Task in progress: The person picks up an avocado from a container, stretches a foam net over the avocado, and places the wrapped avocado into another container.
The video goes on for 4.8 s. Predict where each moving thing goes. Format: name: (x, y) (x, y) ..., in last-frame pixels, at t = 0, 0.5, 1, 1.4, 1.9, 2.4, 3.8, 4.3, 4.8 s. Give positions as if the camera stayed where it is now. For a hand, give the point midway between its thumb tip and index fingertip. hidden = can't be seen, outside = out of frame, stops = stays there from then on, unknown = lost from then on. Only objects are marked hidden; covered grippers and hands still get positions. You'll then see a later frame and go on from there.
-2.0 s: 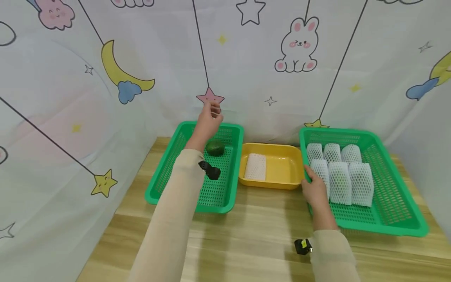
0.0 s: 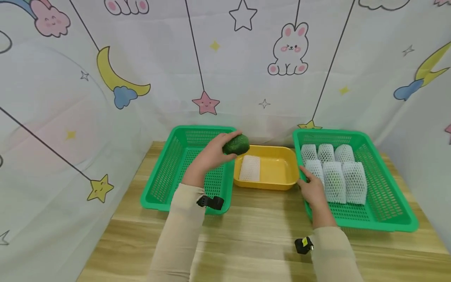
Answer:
dark green avocado: (236, 145) (259, 166) (270, 195) (269, 202) (269, 203) stops
white foam net sleeve: (250, 168) (250, 168) (250, 168) (250, 168) (250, 168) (250, 168) (254, 171) (261, 169) (259, 172)
left hand: (236, 144) (259, 164) (266, 193) (264, 200) (263, 199) (230, 171) (258, 161) (248, 163) (261, 173)

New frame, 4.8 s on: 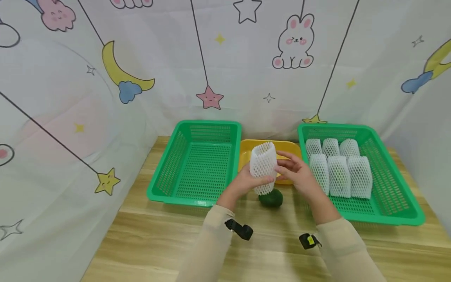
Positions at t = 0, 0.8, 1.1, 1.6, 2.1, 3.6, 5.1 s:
dark green avocado: (271, 198) (267, 196) (277, 169) (267, 132) (259, 142) (253, 154) (249, 160)
white foam net sleeve: (263, 167) (243, 166) (246, 166) (251, 170) (251, 171) (250, 164) (249, 167)
left hand: (266, 167) (244, 161) (243, 161) (251, 164) (252, 165) (252, 167) (248, 161)
right hand: (272, 159) (267, 195) (273, 170) (268, 133) (255, 137) (249, 150) (246, 157)

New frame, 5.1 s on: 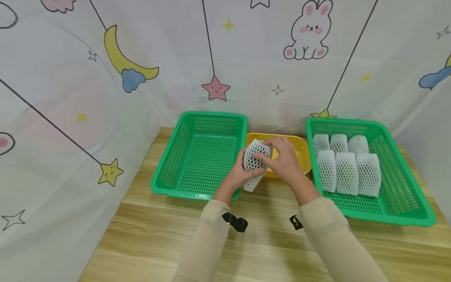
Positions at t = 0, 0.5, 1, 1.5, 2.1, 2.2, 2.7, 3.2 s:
dark green avocado: (257, 157) (257, 159) (267, 157) (269, 162) (268, 163) (268, 162) (270, 161) (279, 155)
white foam net sleeve: (256, 163) (257, 164) (266, 158) (266, 162) (265, 163) (266, 162) (267, 161) (276, 155)
right hand: (253, 152) (255, 154) (271, 141) (266, 161) (267, 160) (268, 160) (269, 162) (274, 157)

